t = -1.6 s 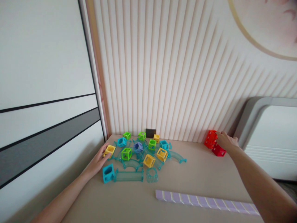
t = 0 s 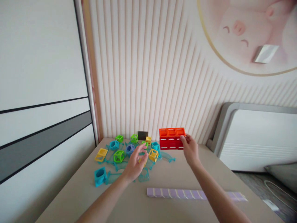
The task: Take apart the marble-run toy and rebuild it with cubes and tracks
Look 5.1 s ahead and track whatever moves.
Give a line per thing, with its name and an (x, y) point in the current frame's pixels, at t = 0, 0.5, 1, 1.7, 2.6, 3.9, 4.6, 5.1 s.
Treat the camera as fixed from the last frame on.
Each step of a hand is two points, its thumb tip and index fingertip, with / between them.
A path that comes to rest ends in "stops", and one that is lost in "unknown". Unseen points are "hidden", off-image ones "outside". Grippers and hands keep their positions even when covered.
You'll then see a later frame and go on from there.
orange cube block: (163, 133) (137, 147) (139, 151) (136, 154) (129, 152) (137, 142) stops
orange cube block: (172, 132) (146, 147) (148, 152) (149, 153) (156, 150) (154, 151) (133, 159) (127, 161)
orange cube block: (181, 131) (154, 148) (158, 153) (159, 155) (166, 154) (162, 155) (155, 156) (145, 148)
red cube block: (164, 144) (137, 158) (139, 163) (141, 169) (129, 167) hidden (127, 145) (127, 145)
red cube block: (172, 144) (144, 159) (147, 165) (152, 167) (153, 163) (154, 163) (132, 175) (123, 175)
red cube block: (180, 143) (152, 160) (153, 165) (156, 168) (160, 167) (160, 167) (154, 172) (157, 152)
left hand: (147, 154)/(147, 144) (134, 150)/(132, 142) (137, 154)/(138, 146) (134, 152)/(141, 151) (128, 150)/(132, 150) (134, 137)/(134, 133) (133, 160)/(131, 150) (124, 163)/(131, 151)
right hand: (181, 134)/(180, 135) (155, 152)/(154, 150) (155, 156)/(159, 150) (156, 154)/(155, 149) (159, 154)/(162, 147) (157, 154)/(161, 148) (153, 157)/(156, 148) (149, 149)/(142, 140)

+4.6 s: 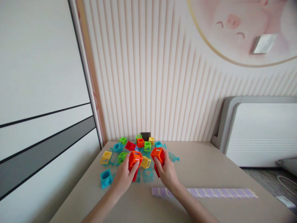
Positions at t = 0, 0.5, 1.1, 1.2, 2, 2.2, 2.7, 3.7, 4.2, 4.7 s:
orange cube block: (135, 159) (131, 162) (128, 163) stops
orange cube block: (158, 155) (147, 148) (147, 150) stops
red cube block: (135, 175) (125, 174) (114, 174) (110, 172) (112, 189) (108, 195) stops
red cube block: (157, 170) (160, 151) (161, 136) (162, 139) (156, 139) stops
lilac snake twist puzzle: (204, 193) (204, 193) (204, 193) (204, 193) (204, 193) (204, 193) (206, 205) (154, 178) (150, 189) (148, 207)
left hand: (136, 160)/(134, 150) (128, 163)/(135, 151) (122, 164)/(123, 162) (120, 169)/(121, 166) (129, 198)/(132, 185) (140, 214)/(144, 204) (146, 195)/(150, 194) (139, 168)/(141, 160) (135, 165)/(135, 147) (142, 179)/(149, 166)
right hand: (155, 156)/(158, 148) (151, 149)/(144, 140) (156, 135)/(160, 139) (157, 134)/(160, 137) (166, 149)/(164, 149) (184, 193)/(182, 183) (167, 208)/(162, 193) (157, 162)/(149, 178) (150, 183)/(147, 207) outside

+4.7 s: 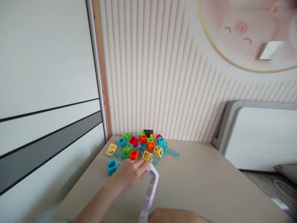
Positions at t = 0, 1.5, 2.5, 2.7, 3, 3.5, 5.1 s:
lilac snake twist puzzle: (151, 192) (147, 166) (148, 155) (148, 162) (159, 180) (152, 162) (164, 189)
left hand: (146, 170)/(152, 159) (153, 181)/(150, 186) (134, 154)/(135, 167) (135, 151)/(136, 161) (146, 157)/(145, 165) (148, 170)/(146, 181) (153, 180)/(149, 184)
right hand: outside (153, 159)/(151, 166) (159, 173)/(154, 164) (152, 194)/(153, 189) (149, 205)/(156, 206) (158, 148)/(160, 154) (151, 152)/(155, 163)

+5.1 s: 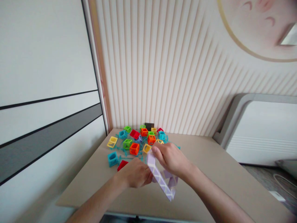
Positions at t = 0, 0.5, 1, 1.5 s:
lilac snake twist puzzle: (165, 185) (143, 154) (143, 184) (152, 166)
left hand: (153, 172)/(149, 176) (137, 150)/(137, 159) (142, 164)/(140, 180) (138, 148)/(147, 157)
right hand: (152, 146)/(156, 157) (149, 170)/(155, 177) (160, 152)/(158, 161) (142, 152)/(134, 156)

